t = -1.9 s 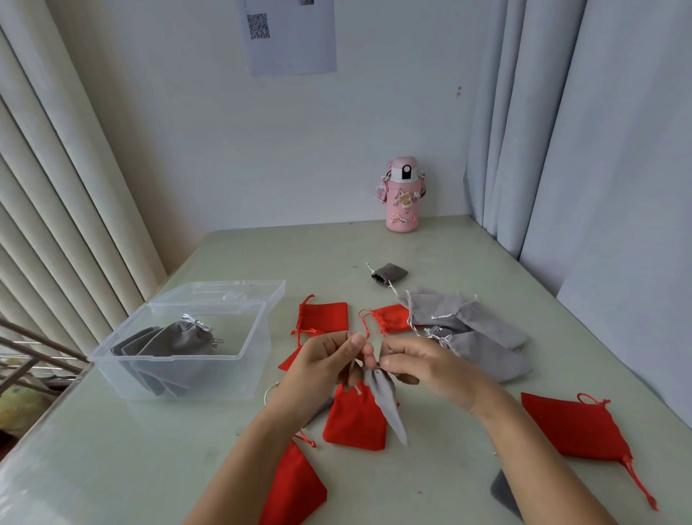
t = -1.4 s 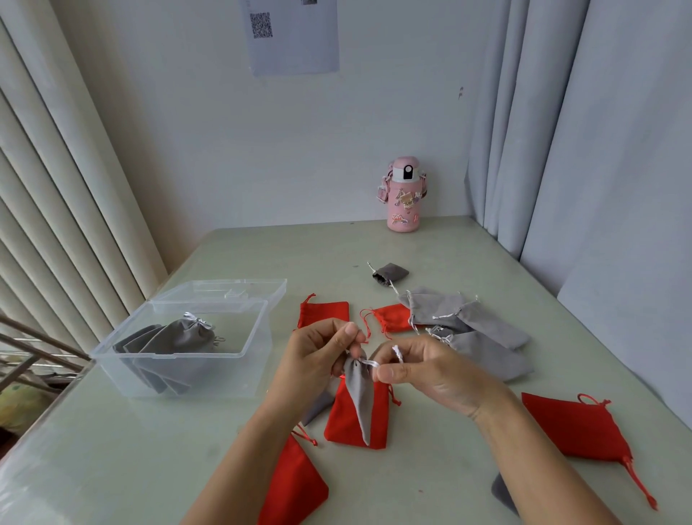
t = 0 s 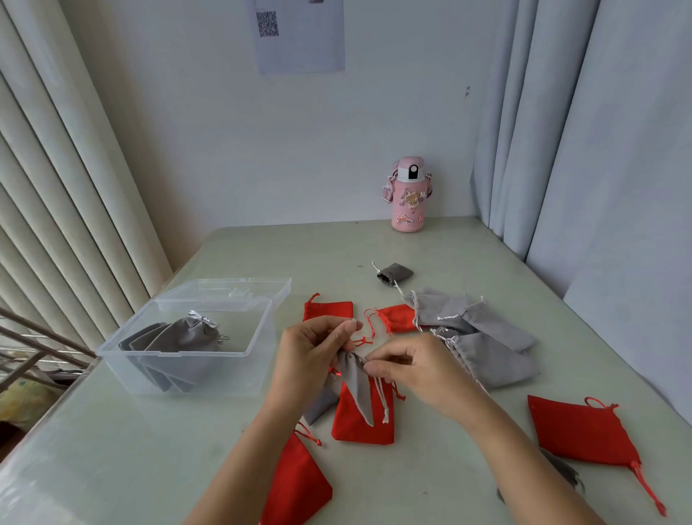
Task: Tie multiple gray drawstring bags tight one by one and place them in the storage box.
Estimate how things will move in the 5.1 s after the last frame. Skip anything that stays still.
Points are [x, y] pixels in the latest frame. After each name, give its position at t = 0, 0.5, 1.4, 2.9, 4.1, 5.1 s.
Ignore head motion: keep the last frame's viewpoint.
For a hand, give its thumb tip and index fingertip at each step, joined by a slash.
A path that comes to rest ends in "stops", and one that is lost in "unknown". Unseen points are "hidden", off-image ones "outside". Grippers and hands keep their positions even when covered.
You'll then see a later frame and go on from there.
gray drawstring bag: [358, 384] [377, 389] [379, 390] [378, 398] [378, 384] [396, 322]
left hand: [354, 322]/[361, 328] [365, 337]/[377, 349] [367, 338]/[372, 356] [369, 361]/[379, 362] [369, 341]/[359, 344] [403, 359]/[396, 365]
right hand: [360, 367]/[360, 369] [375, 339]/[375, 350] [368, 356]/[368, 336] [371, 354]/[361, 358] [375, 341]/[367, 346] [418, 307]/[416, 326]

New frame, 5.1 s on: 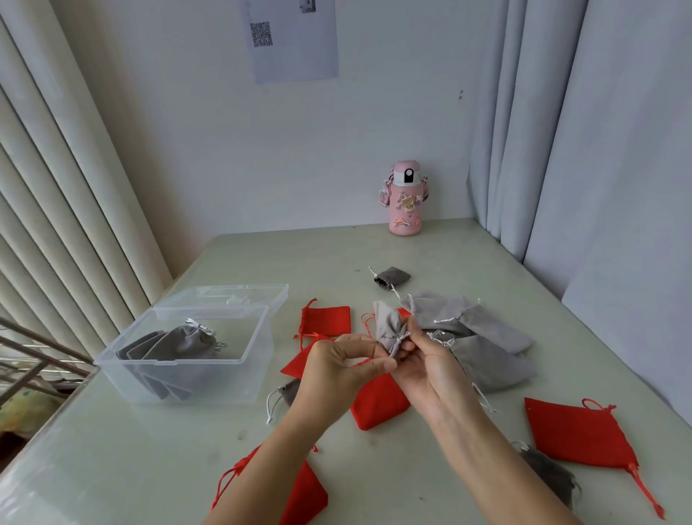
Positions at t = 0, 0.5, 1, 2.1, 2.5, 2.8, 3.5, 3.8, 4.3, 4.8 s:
gray drawstring bag: [389, 327] [380, 326] [281, 297] [190, 341] [214, 352] [214, 352] [230, 374] [234, 372] [231, 341] [197, 338]
gray drawstring bag: [438, 312] [438, 312] [438, 312] [438, 312] [438, 312] [436, 311] [406, 304] [391, 317] [383, 325] [380, 328]
left hand: [397, 364]/[390, 370] [386, 358]/[357, 326] [267, 284]/[266, 287] [183, 340]/[159, 356] [239, 304]/[228, 302] [279, 326]/[277, 317] [245, 350]/[240, 351] [246, 356]/[232, 359] [222, 338]/[229, 336] [189, 325]/[200, 325]
right hand: [410, 311]/[410, 331] [400, 310]/[394, 330] [372, 342]/[367, 341] [376, 359]/[369, 358] [426, 344]/[422, 342] [421, 347]/[422, 348] [427, 305]/[423, 282] [407, 313]/[402, 294] [400, 320]/[393, 301] [400, 324]/[393, 302]

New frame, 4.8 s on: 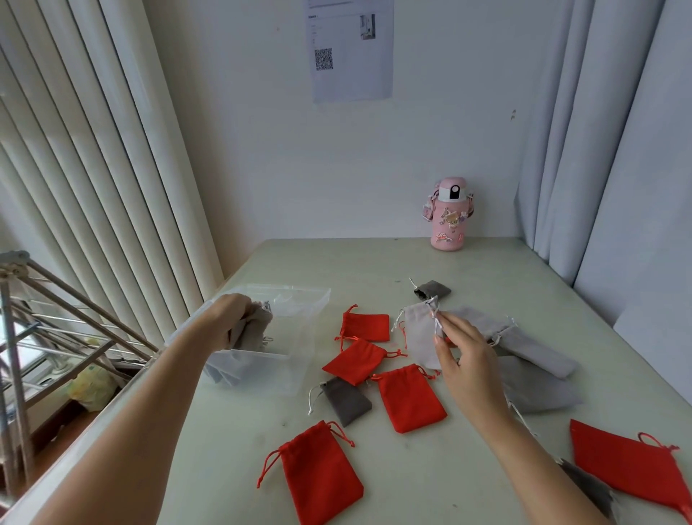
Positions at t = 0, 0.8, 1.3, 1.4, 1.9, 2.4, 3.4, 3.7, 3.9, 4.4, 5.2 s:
gray drawstring bag: [423, 336] [402, 343] [401, 347] [401, 347] [402, 347] [412, 354] [416, 370] [417, 369] [419, 362] [403, 355] [416, 374]
left hand: [246, 317]/[255, 317] [250, 325]/[236, 331] [241, 341]/[253, 344] [247, 335]/[252, 337] [232, 340]/[232, 340] [352, 325]/[328, 343] [394, 351]/[389, 364] [395, 358]/[396, 365] [383, 351]/[391, 348] [369, 320]/[346, 346] [374, 335]/[377, 328]
right hand: [441, 335]/[434, 313] [421, 343]/[417, 316] [420, 345]/[412, 317] [420, 344]/[412, 317] [420, 342]/[413, 314] [423, 327]/[423, 318] [433, 331]/[437, 310] [451, 320]/[440, 320] [460, 322]/[453, 319] [466, 324]/[457, 320] [450, 319]/[436, 321]

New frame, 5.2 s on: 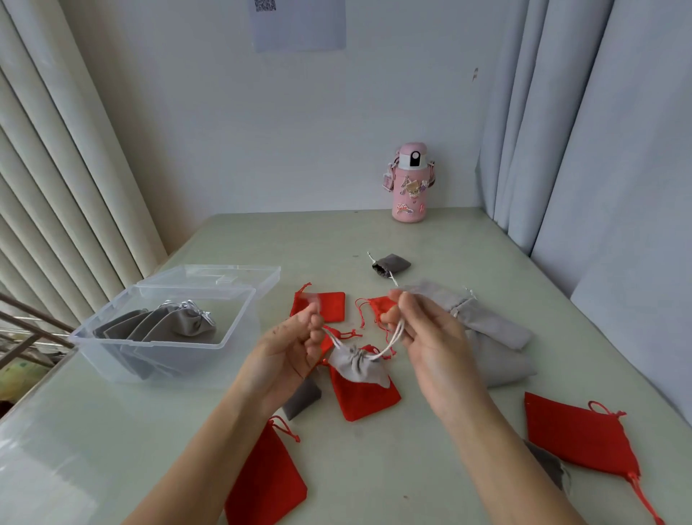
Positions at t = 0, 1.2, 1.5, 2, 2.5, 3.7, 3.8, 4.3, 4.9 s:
gray drawstring bag: [358, 365] [352, 379] [366, 368] [355, 389] [357, 390] [358, 369] [357, 367] [356, 360] [366, 369]
left hand: [315, 320]/[322, 310] [343, 323]/[349, 343] [358, 340]/[348, 345] [339, 342]/[348, 337] [350, 330]/[357, 327] [307, 303]/[317, 316] [309, 304]/[317, 318] [328, 324]/[322, 343] [348, 365]/[342, 376]
right hand: [402, 297]/[387, 299] [345, 342]/[350, 336] [367, 322]/[363, 343] [349, 341]/[336, 324] [355, 340]/[350, 333] [395, 306]/[400, 322] [395, 300]/[404, 324] [368, 338]/[387, 332] [372, 359]/[371, 345]

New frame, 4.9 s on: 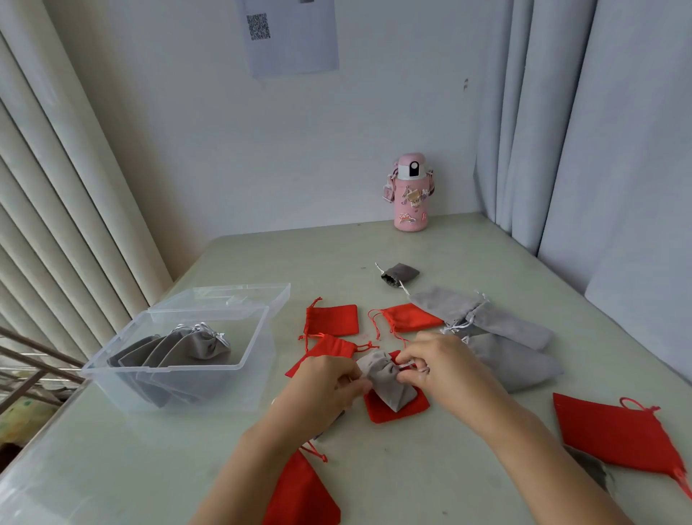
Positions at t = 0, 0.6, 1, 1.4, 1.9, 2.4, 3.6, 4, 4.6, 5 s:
gray drawstring bag: [387, 380] [372, 314] [394, 384] [399, 384] [383, 374] [386, 381] [385, 381] [396, 392] stops
left hand: [369, 377]/[364, 389] [354, 328]/[371, 343] [356, 338]/[369, 333] [357, 331]/[381, 340] [361, 340]/[378, 342] [382, 349]/[390, 353] [370, 342]/[379, 359] [375, 341]/[379, 365] [376, 340]/[380, 361] [374, 335]/[378, 357]
right hand: [393, 370]/[390, 355] [376, 348]/[378, 357] [382, 324]/[405, 355] [390, 321]/[391, 348] [363, 351]/[355, 335] [378, 343]/[359, 332] [366, 356]/[356, 336] [367, 361]/[362, 338] [375, 363]/[385, 351] [373, 359]/[380, 345]

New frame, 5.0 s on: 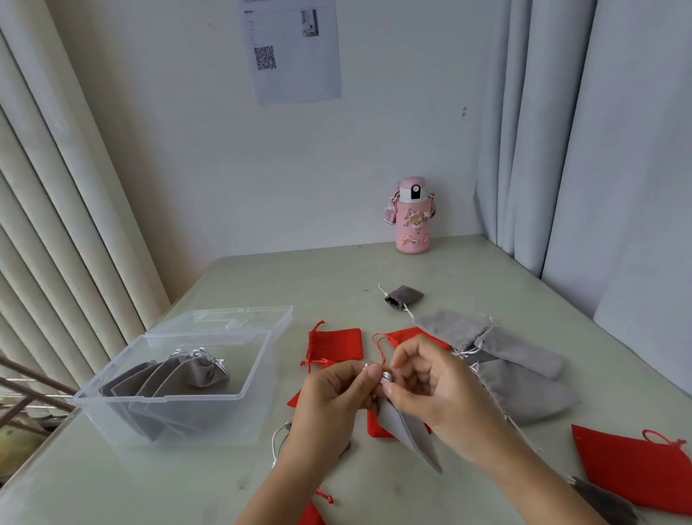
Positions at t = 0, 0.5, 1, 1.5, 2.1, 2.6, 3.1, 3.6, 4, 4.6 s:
gray drawstring bag: [408, 430] [396, 427] [401, 430] [393, 421] [396, 406] [400, 351] [388, 358] [381, 408] [376, 408] [382, 404]
left hand: [383, 362]/[388, 386] [385, 371]/[391, 388] [386, 391]/[389, 387] [382, 377]/[378, 377] [377, 370]/[371, 361] [388, 380]/[383, 387] [393, 392]/[388, 403] [362, 362]/[365, 366] [369, 357]/[365, 365] [381, 381]/[365, 350]
right hand: [383, 388]/[389, 373] [378, 391]/[369, 385] [388, 391]/[389, 404] [376, 371]/[369, 386] [399, 365]/[390, 368] [414, 347]/[412, 355] [414, 345]/[405, 354] [407, 362]/[401, 349] [387, 375]/[390, 364] [383, 371]/[386, 369]

